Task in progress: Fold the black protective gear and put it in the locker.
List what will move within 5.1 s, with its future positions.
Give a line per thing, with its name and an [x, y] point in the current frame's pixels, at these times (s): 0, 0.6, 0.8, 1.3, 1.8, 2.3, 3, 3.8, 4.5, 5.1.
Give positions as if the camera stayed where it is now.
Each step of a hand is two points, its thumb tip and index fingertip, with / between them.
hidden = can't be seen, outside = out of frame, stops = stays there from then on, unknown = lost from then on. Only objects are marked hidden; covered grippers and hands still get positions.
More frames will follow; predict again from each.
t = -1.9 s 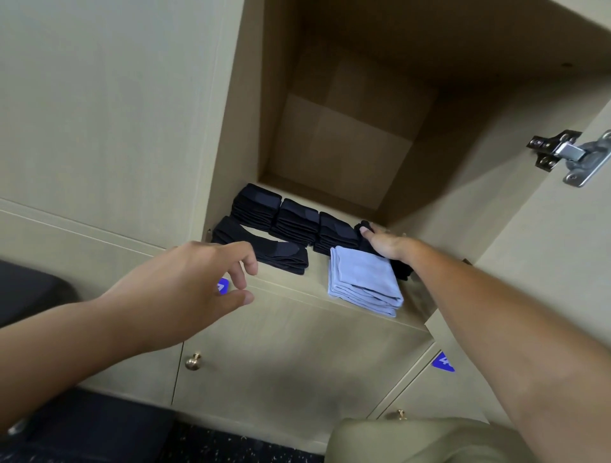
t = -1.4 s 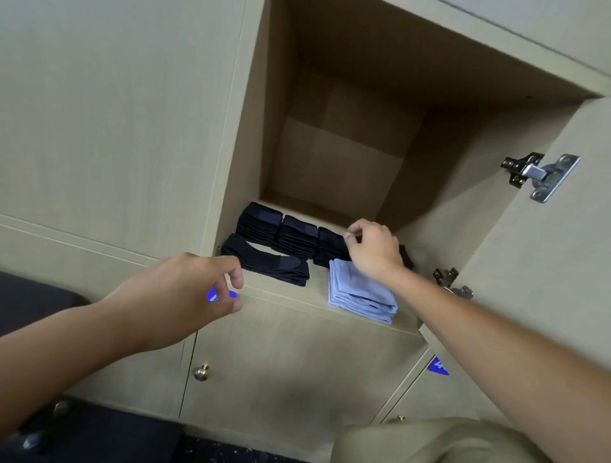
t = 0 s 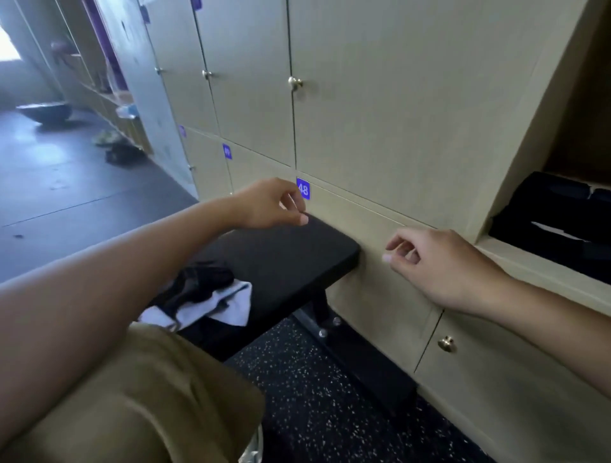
black knee sleeve: [186, 289] [186, 289] [179, 303] [163, 275] [248, 249] [309, 210] [392, 197] [451, 226] [478, 272] [518, 292]
black knee sleeve with ring pad: [208, 277] [203, 280] [203, 283] [193, 237] [247, 177] [277, 150] [302, 190] [356, 209] [392, 230] [420, 247]
left hand: [307, 221]/[300, 213] [202, 302]/[213, 269] [201, 302]/[213, 270] [200, 252]/[197, 244] [257, 189]/[261, 192] [293, 153]/[299, 174] [310, 157]/[314, 170] [384, 208]/[392, 219] [466, 193]/[445, 233] [504, 239]/[489, 252]
right hand: [383, 253]/[387, 253] [289, 274]/[295, 272] [276, 280]/[282, 277] [285, 271]/[292, 270] [270, 228]/[281, 199] [296, 231]/[315, 189] [425, 179]/[421, 170] [494, 179]/[489, 163] [499, 204]/[491, 207] [549, 222]/[539, 228]

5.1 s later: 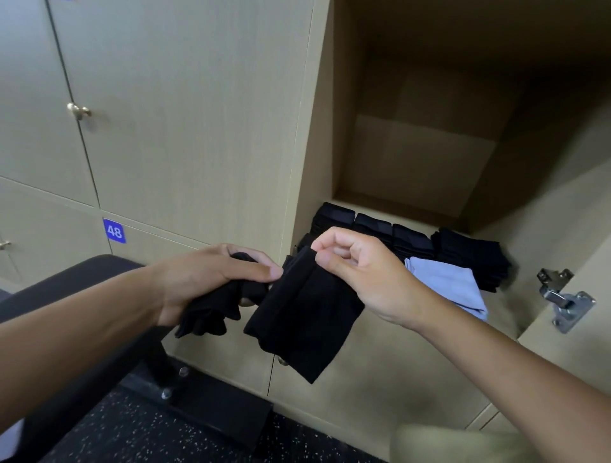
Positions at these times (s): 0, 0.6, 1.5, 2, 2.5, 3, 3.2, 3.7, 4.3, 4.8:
black knee sleeve: [305, 315] [341, 308] [354, 261] [370, 251] [465, 208] [472, 219] [470, 226] [467, 237] [458, 246] [465, 249]
black knee sleeve with ring pad: [216, 302] [255, 295] [279, 288] [299, 291] [317, 300] [319, 306] [320, 307] [318, 309] [313, 310] [305, 303]
left hand: [287, 277]/[281, 287] [326, 261]/[288, 285] [323, 240]/[320, 248] [336, 256]/[324, 267] [351, 276]/[343, 285] [353, 282]/[347, 291] [354, 284]/[349, 292] [353, 286]/[346, 295] [349, 287]/[341, 294] [338, 262]/[342, 276]
right hand: [316, 256]/[311, 261] [327, 254]/[322, 260] [360, 259]/[372, 237] [396, 244]/[382, 235] [473, 200]/[476, 189] [478, 215]/[482, 202] [479, 222]/[480, 210] [478, 241]/[481, 232] [440, 231]/[450, 229] [389, 223]/[387, 222]

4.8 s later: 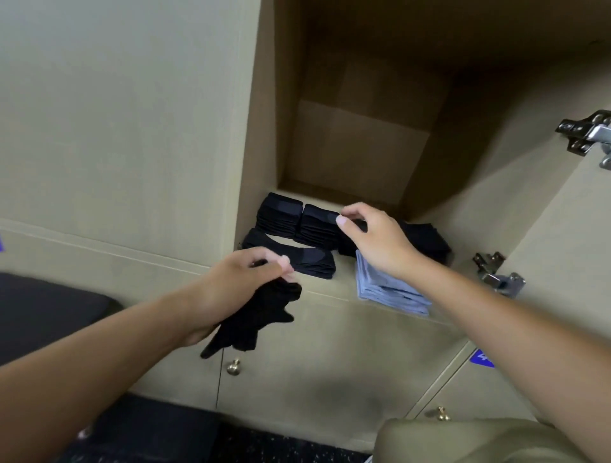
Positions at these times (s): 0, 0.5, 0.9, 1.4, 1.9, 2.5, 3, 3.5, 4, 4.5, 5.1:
black knee sleeve with ring pad: [253, 312] [241, 294] [301, 318] [274, 328] [227, 318] [196, 306] [238, 316] [263, 304] [277, 276] [278, 263] [263, 257]
left hand: [289, 261]/[295, 277] [252, 219]/[286, 250] [262, 242]/[283, 261] [254, 254]/[254, 276] [171, 242]/[165, 259] [133, 254]/[98, 233] [218, 263]/[191, 255] [266, 255]/[250, 266] [243, 236]/[245, 239] [264, 255]/[247, 221] [233, 235]/[206, 217]
right hand: [340, 215]/[338, 214] [277, 250]/[276, 259] [290, 226]/[293, 249] [279, 236]/[266, 265] [269, 338]/[269, 327] [280, 300]/[287, 306] [259, 277]/[259, 276] [269, 255]/[272, 250] [288, 252]/[289, 235] [309, 239]/[299, 228] [293, 258]/[309, 235]

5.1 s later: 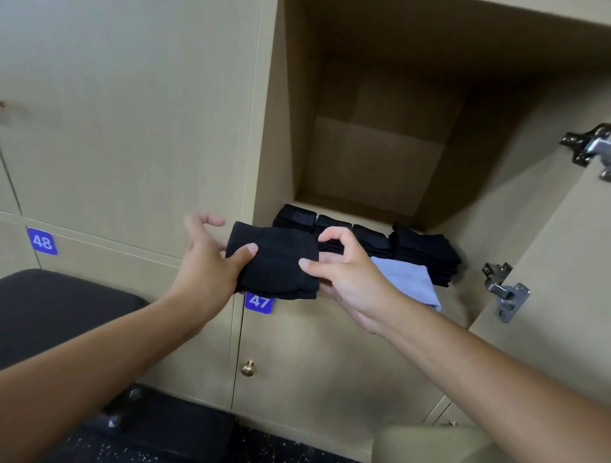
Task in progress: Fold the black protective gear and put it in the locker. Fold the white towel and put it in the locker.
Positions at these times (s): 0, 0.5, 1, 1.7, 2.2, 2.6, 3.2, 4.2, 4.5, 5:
black knee sleeve with ring pad: [274, 262] [306, 251] [393, 223] [427, 214] [425, 228] [426, 238] [415, 247] [420, 247] stops
left hand: [248, 242]/[225, 226] [289, 264]/[285, 224] [298, 278]/[297, 272] [303, 290]/[302, 286] [308, 295]/[305, 292] [309, 297]/[306, 293] [299, 299]/[298, 299] [249, 281]/[247, 285] [229, 283]/[223, 287] [146, 276]/[140, 280]
right hand: [301, 263]/[317, 242] [325, 253]/[325, 239] [403, 211]/[403, 198] [447, 205]/[440, 192] [444, 223]/[440, 212] [432, 235]/[434, 229] [394, 236]/[399, 226] [371, 230]/[366, 233] [320, 258]/[317, 260] [248, 294]/[246, 295]

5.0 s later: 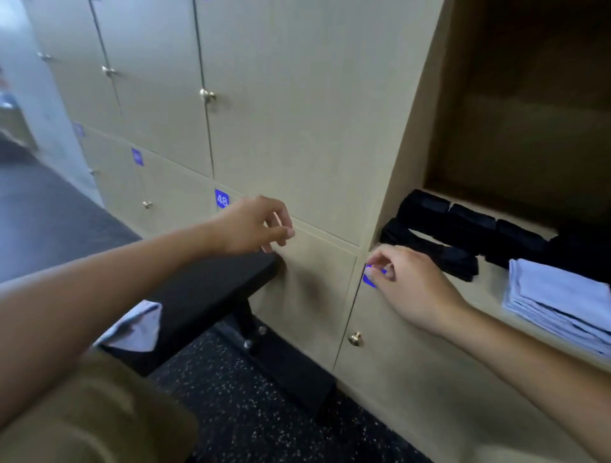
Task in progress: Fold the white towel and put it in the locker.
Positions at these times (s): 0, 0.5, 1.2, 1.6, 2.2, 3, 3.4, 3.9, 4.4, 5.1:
white cloth sleeve: [132, 327] [132, 327] [90, 312] [133, 245] [251, 248] [359, 247] [364, 238] [349, 272] [349, 281] [382, 255]
left hand: [290, 232]/[285, 234] [149, 290]/[156, 272] [113, 300]/[118, 279] [152, 241]/[127, 229] [259, 224]/[245, 215] [375, 313]/[364, 211] [345, 224]/[347, 233] [301, 240]/[309, 253] [342, 241]/[329, 247] [350, 230]/[337, 231]
right hand: [370, 265]/[367, 266] [276, 281]/[278, 277] [249, 284]/[251, 281] [243, 267]/[246, 258] [275, 234]/[276, 221] [374, 230]/[367, 221] [400, 236]/[394, 231] [410, 246]/[406, 256] [373, 251]/[369, 259] [398, 251]/[400, 227]

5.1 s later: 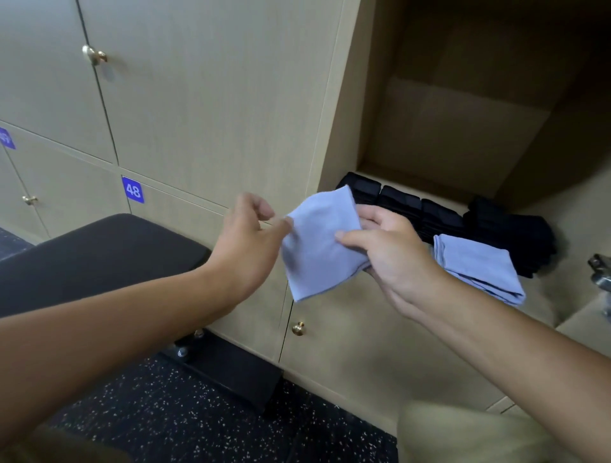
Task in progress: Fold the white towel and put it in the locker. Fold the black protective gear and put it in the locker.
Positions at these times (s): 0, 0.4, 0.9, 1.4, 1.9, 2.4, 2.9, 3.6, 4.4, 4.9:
white cloth sleeve: [322, 243] [329, 238] [361, 226] [448, 227] [487, 245] [484, 255] [482, 255] [494, 252] hidden hidden
left hand: [286, 217]/[272, 219] [291, 226]/[277, 222] [320, 214]/[329, 205] [414, 224]/[415, 209] [455, 241]/[449, 223] [452, 249]/[447, 231] [446, 242]/[444, 234] [354, 239]/[351, 240] [100, 284]/[120, 261] outside/[34, 332]
right hand: [338, 237]/[339, 211] [356, 226]/[377, 204] [391, 231]/[375, 210] [467, 225]/[463, 212] [508, 247]/[504, 233] [506, 259]/[502, 246] [495, 247]/[501, 246] [373, 239]/[372, 236] [244, 278]/[243, 267] [265, 287]/[263, 277]

